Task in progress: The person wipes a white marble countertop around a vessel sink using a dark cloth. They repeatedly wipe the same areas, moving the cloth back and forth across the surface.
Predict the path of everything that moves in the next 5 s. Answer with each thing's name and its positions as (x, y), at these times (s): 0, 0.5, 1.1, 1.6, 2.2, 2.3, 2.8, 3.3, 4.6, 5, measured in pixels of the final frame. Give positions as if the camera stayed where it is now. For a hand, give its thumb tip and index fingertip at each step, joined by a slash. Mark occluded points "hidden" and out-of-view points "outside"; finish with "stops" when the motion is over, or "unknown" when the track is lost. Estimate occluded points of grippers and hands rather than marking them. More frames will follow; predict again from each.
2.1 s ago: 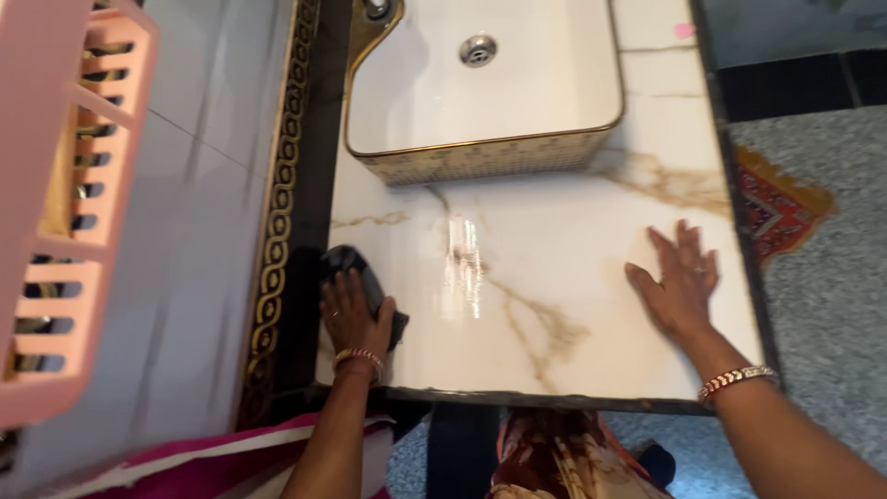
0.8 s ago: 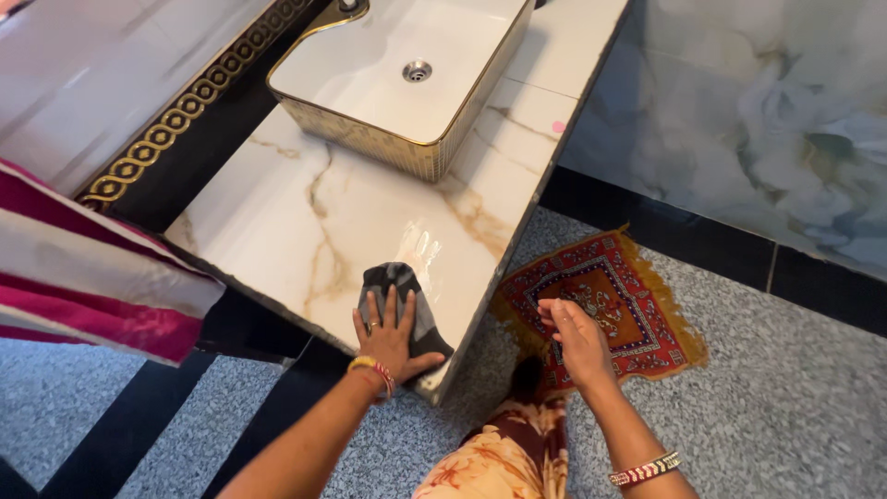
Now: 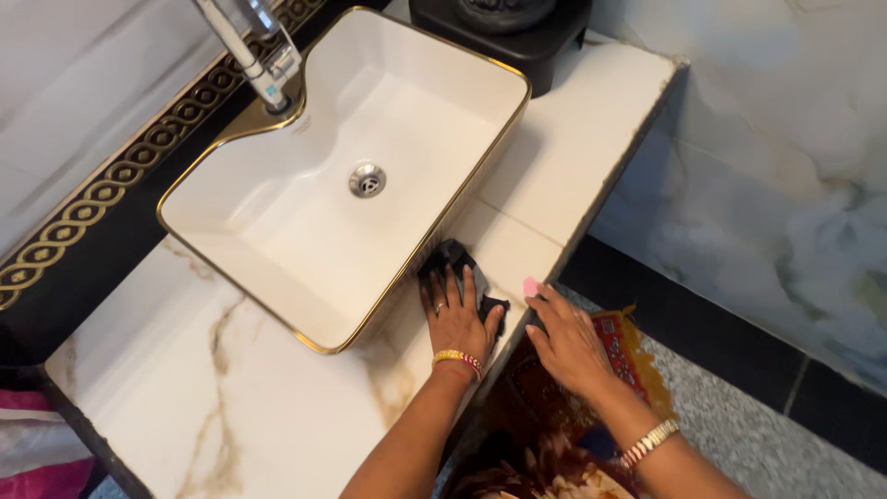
dark black-and-grey cloth: (459, 281) (476, 243) (566, 109) (613, 67) (601, 110) (601, 111) (606, 102) (594, 69) (589, 66) (595, 81)
left hand: (502, 308)/(464, 267) (514, 259)/(478, 219) (618, 138)/(568, 94) (645, 90)/(629, 55) (612, 151)/(618, 117) (612, 150)/(608, 116) (579, 119)/(566, 119) (561, 165)/(520, 149) (539, 185)/(511, 160) (535, 190)/(511, 164)
right hand: (532, 328)/(531, 302) (552, 302)/(527, 280) (598, 196)/(585, 194) (662, 123)/(650, 125) (650, 74)/(634, 60) (640, 83)/(614, 62) (627, 75)/(622, 76) (604, 80)/(591, 54) (593, 64)/(582, 41) (607, 100)/(591, 76)

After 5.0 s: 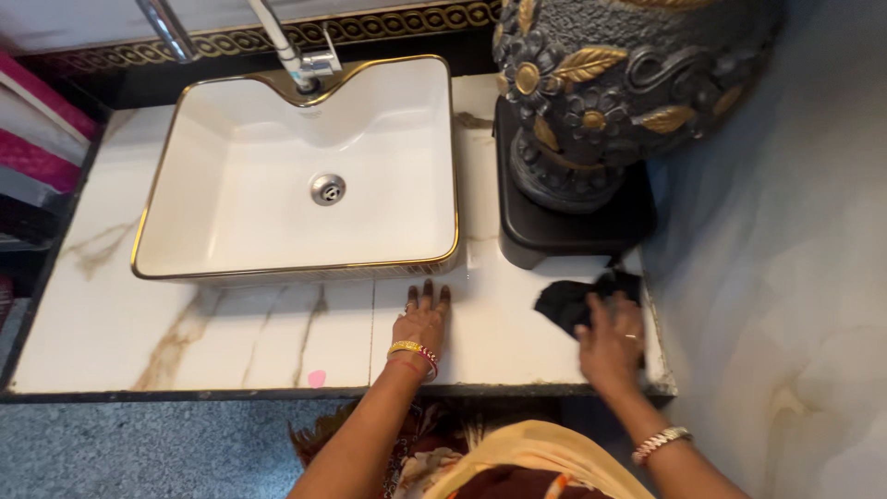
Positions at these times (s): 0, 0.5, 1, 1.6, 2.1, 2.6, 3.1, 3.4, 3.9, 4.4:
dark black-and-grey cloth: (585, 308) (549, 304) (501, 297) (485, 133) (487, 128) (505, 297) (604, 297) (454, 316) (278, 301) (162, 302)
left hand: (427, 324)/(443, 288) (422, 331)/(443, 286) (427, 352)/(432, 292) (406, 353)/(404, 286) (403, 343)/(406, 276) (406, 351)/(409, 283) (412, 337)/(417, 297) (404, 366)/(398, 328) (239, 416)/(229, 385) (133, 367)/(122, 345)
right hand: (574, 333)/(585, 300) (540, 331)/(548, 298) (485, 299)/(493, 276) (488, 123)/(471, 137) (480, 124)/(461, 133) (510, 322)/(511, 290) (597, 326)/(602, 294) (457, 354)/(436, 319) (292, 335)/(262, 303) (171, 348)/(145, 316)

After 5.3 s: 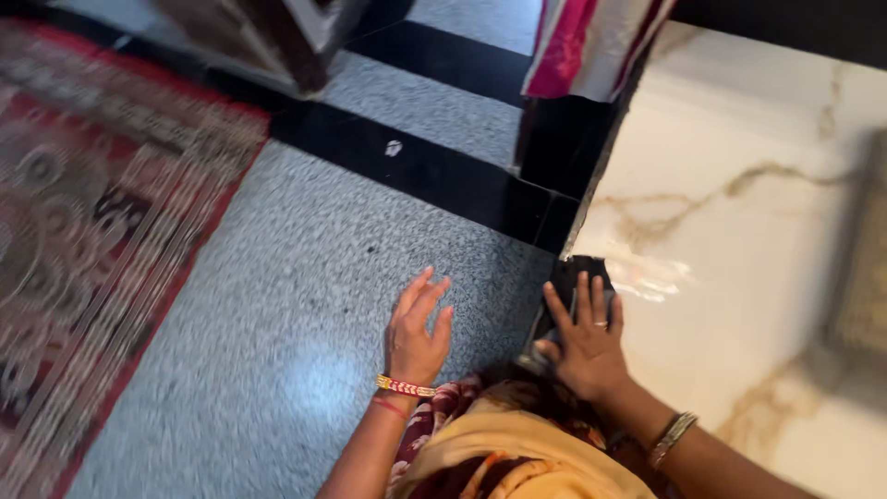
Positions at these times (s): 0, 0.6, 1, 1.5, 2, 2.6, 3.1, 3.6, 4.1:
dark black-and-grey cloth: (577, 294) (594, 285) (642, 167) (635, 218) (618, 388) (745, 150) (749, 119) (665, 344) (653, 173)
left hand: (449, 309)/(447, 281) (471, 251)/(485, 221) (474, 208)/(493, 182) (534, 153)/(566, 134) (583, 145)/(641, 114) (568, 127)/(650, 91) (608, 112)/(662, 98) (573, 131)/(670, 91) (574, 128)/(658, 93)
right hand: (537, 344)/(550, 286) (548, 310)/(572, 256) (591, 169)/(635, 140) (589, 193)/(641, 199) (635, 345)/(658, 414) (735, 109)/(780, 142) (711, 99)/(765, 105) (658, 293)/(700, 345) (608, 153)/(656, 178)

